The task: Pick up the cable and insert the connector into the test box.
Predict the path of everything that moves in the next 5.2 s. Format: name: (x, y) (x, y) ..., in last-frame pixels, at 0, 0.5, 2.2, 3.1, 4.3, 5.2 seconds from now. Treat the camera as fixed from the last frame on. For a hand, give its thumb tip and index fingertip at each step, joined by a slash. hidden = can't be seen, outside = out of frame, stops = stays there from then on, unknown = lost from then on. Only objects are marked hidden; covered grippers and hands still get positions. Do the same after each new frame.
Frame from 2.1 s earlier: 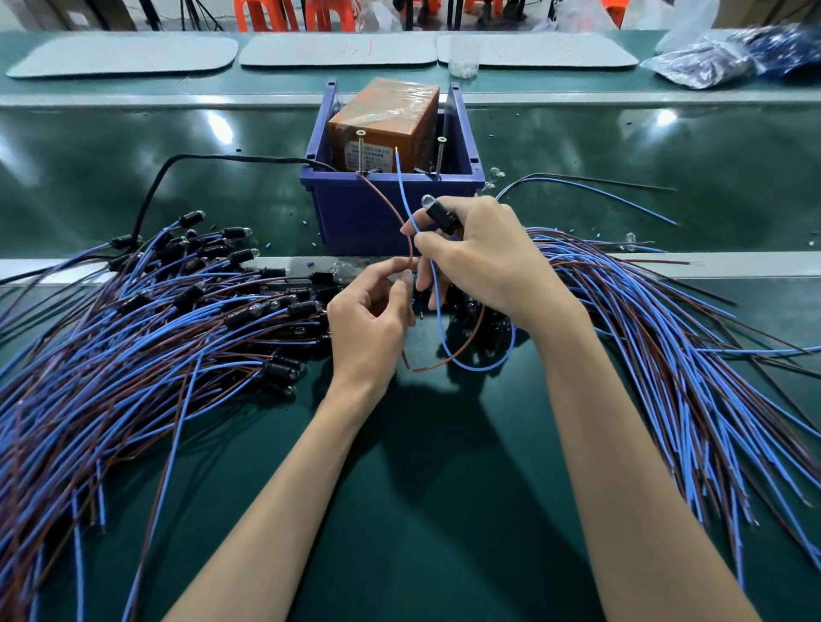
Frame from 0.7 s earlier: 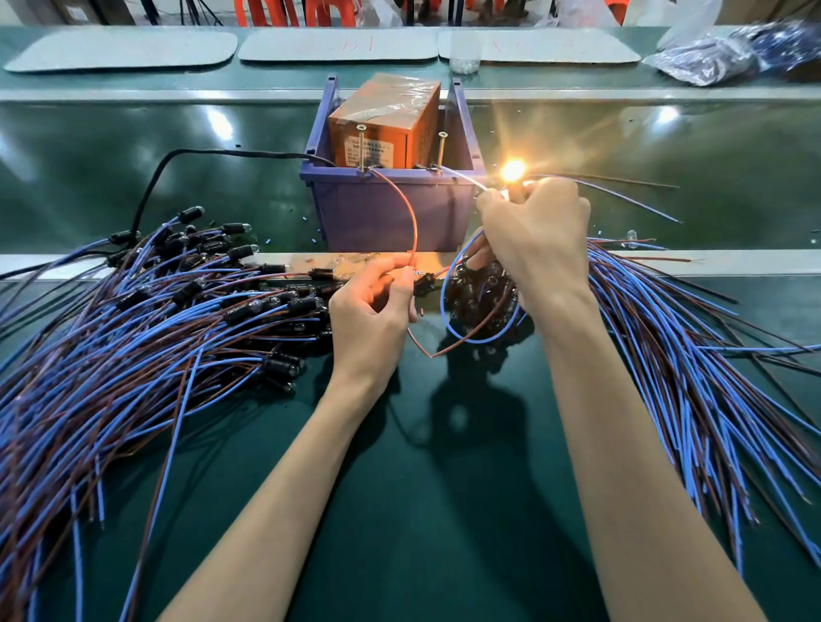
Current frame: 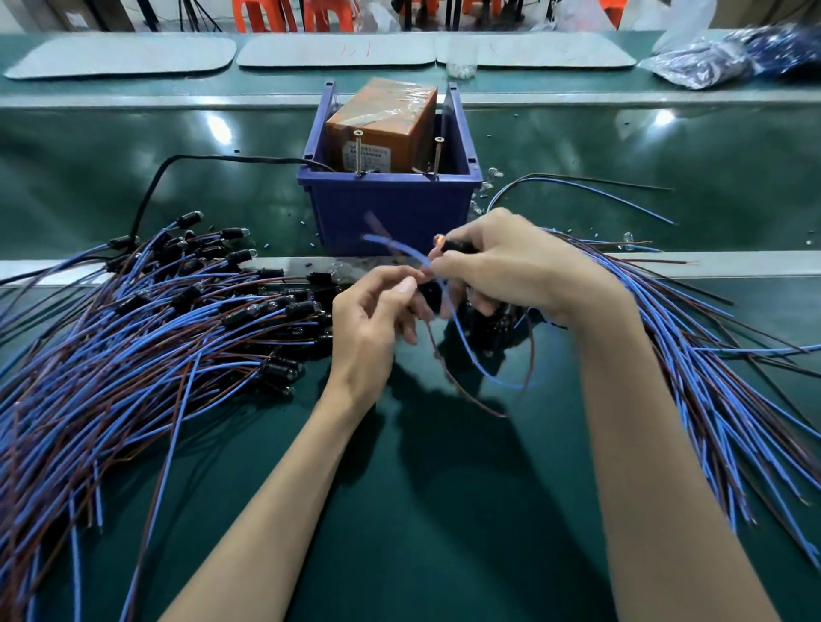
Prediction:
blue and brown cable with black bulb socket: hidden hidden (304, 204) (410, 272) (424, 306) (438, 337)
left hand: (406, 278)/(427, 281) (404, 273)/(423, 308) (419, 303)/(434, 297) (381, 258)/(392, 257) (382, 260)/(397, 241) (397, 273)/(414, 246)
right hand: (439, 263)/(434, 285) (505, 206)/(512, 239) (394, 182)/(391, 183) (409, 199)/(444, 219) (423, 213)/(423, 227) (435, 229)/(420, 251)

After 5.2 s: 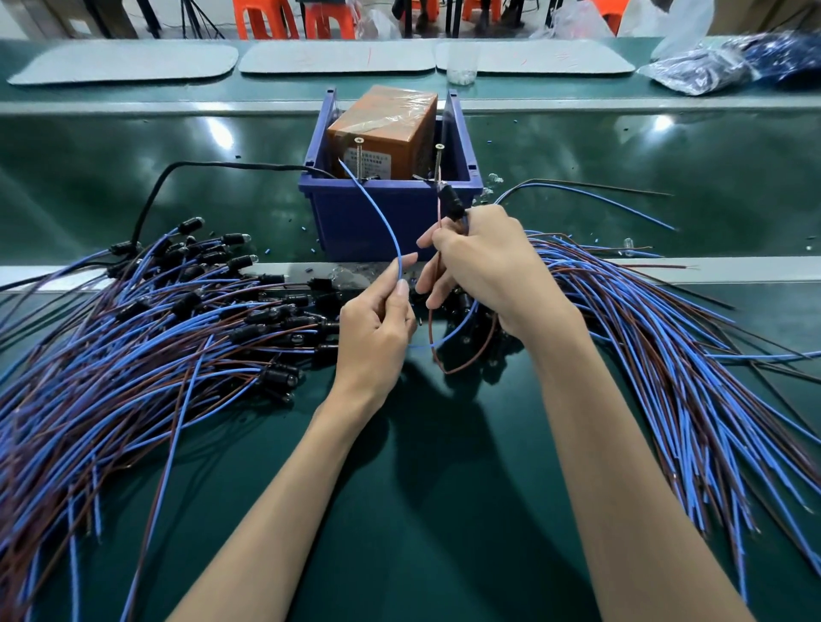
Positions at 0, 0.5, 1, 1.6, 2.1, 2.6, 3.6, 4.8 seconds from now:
blue and brown cable with black bulb socket: (439, 344) (442, 352) (442, 352) (444, 350) (442, 369) (458, 297) (538, 245) (541, 227)
left hand: (397, 280)/(415, 252) (418, 298)/(453, 281) (420, 305)/(443, 315) (424, 304)/(453, 293) (369, 252)/(413, 248) (419, 288)/(442, 313) (399, 283)/(453, 311) (415, 290)/(454, 314)
right hand: (436, 236)/(421, 257) (427, 239)/(417, 258) (425, 243)/(417, 259) (427, 243)/(413, 269) (435, 189)/(439, 263) (565, 171)/(571, 194) (477, 268)/(479, 261) (512, 237)/(505, 240)

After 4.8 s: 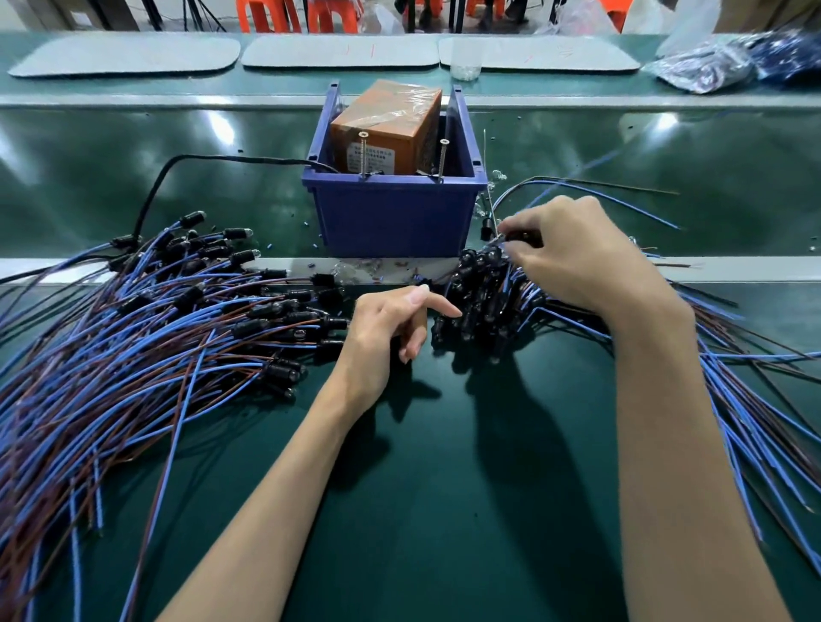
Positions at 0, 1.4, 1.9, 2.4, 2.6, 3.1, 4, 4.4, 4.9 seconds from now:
blue and brown cable with black bulb socket: hidden hidden hidden (308, 256) (357, 249) (434, 256) (448, 334) (436, 316) (419, 325)
left hand: (419, 287)/(457, 311) (453, 322)/(474, 331) unknown
right hand: (516, 234)/(509, 237) (326, 271)/(354, 259) unknown

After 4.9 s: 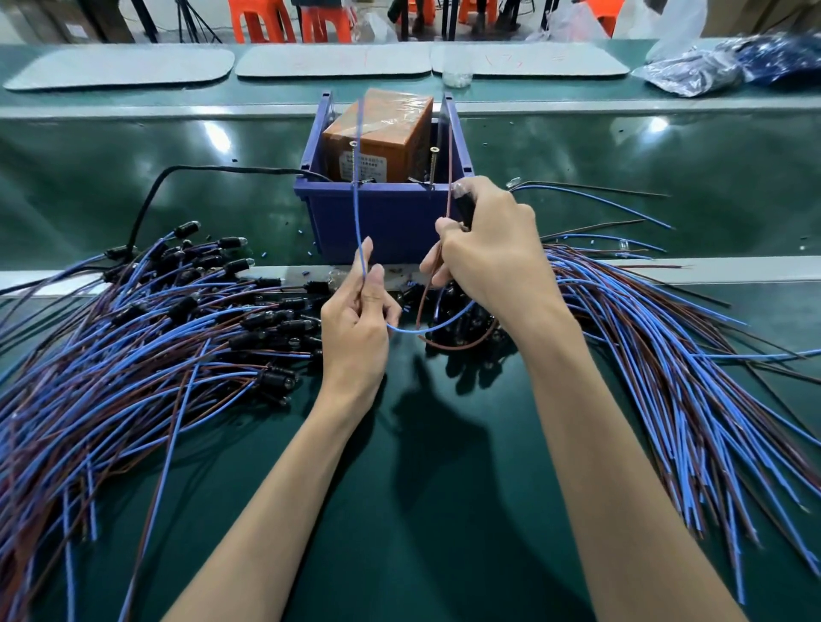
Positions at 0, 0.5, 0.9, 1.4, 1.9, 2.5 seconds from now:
blue and brown cable with black bulb socket: (413, 331) (416, 330) (421, 337) (425, 350) (429, 356) (442, 421)
left hand: (371, 266)/(365, 232) (357, 271)/(347, 232) (370, 292)/(358, 243) (379, 295)/(388, 254) (379, 297)/(393, 253) (376, 266)/(412, 271)
right hand: (447, 223)/(434, 194) (465, 234)/(441, 211) (463, 234)/(443, 231) (447, 238)/(430, 250) (440, 248)/(424, 259) (401, 289)/(414, 322)

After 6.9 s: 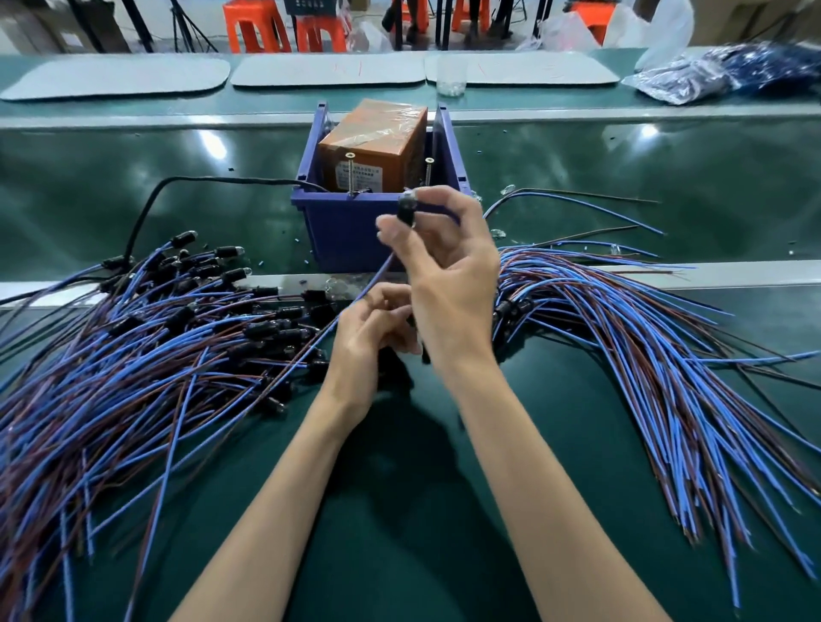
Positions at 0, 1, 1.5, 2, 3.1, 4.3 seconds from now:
blue and brown cable with black bulb socket: (321, 336) (427, 341) (428, 370) (428, 348) (433, 378) (428, 417)
left hand: (393, 301)/(408, 302) (388, 277)/(403, 275) (407, 288)/(413, 332) (388, 280)/(409, 281) (386, 294)/(406, 279) (358, 272)/(410, 295)
right hand: (380, 224)/(412, 200) (450, 198)/(460, 214) (390, 269)/(395, 284) (416, 238)/(424, 262) (441, 237)/(435, 253) (394, 270)/(399, 306)

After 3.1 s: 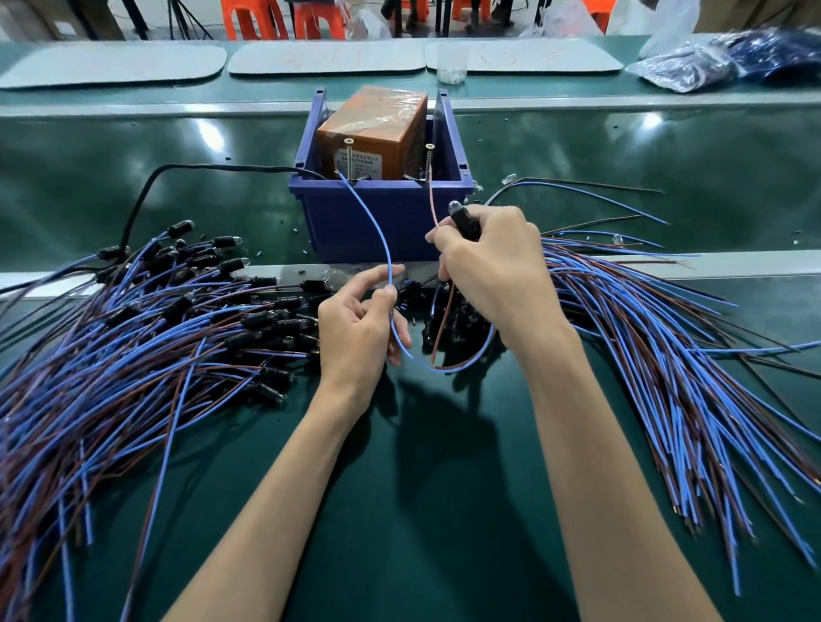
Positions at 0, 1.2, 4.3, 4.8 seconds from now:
blue and brown cable with black bulb socket: (434, 368) (428, 407) hidden hidden
left hand: (385, 283)/(405, 268) (357, 261)/(410, 284) unknown
right hand: (441, 225)/(435, 242) (394, 258)/(398, 295) (290, 360)/(274, 361) unknown

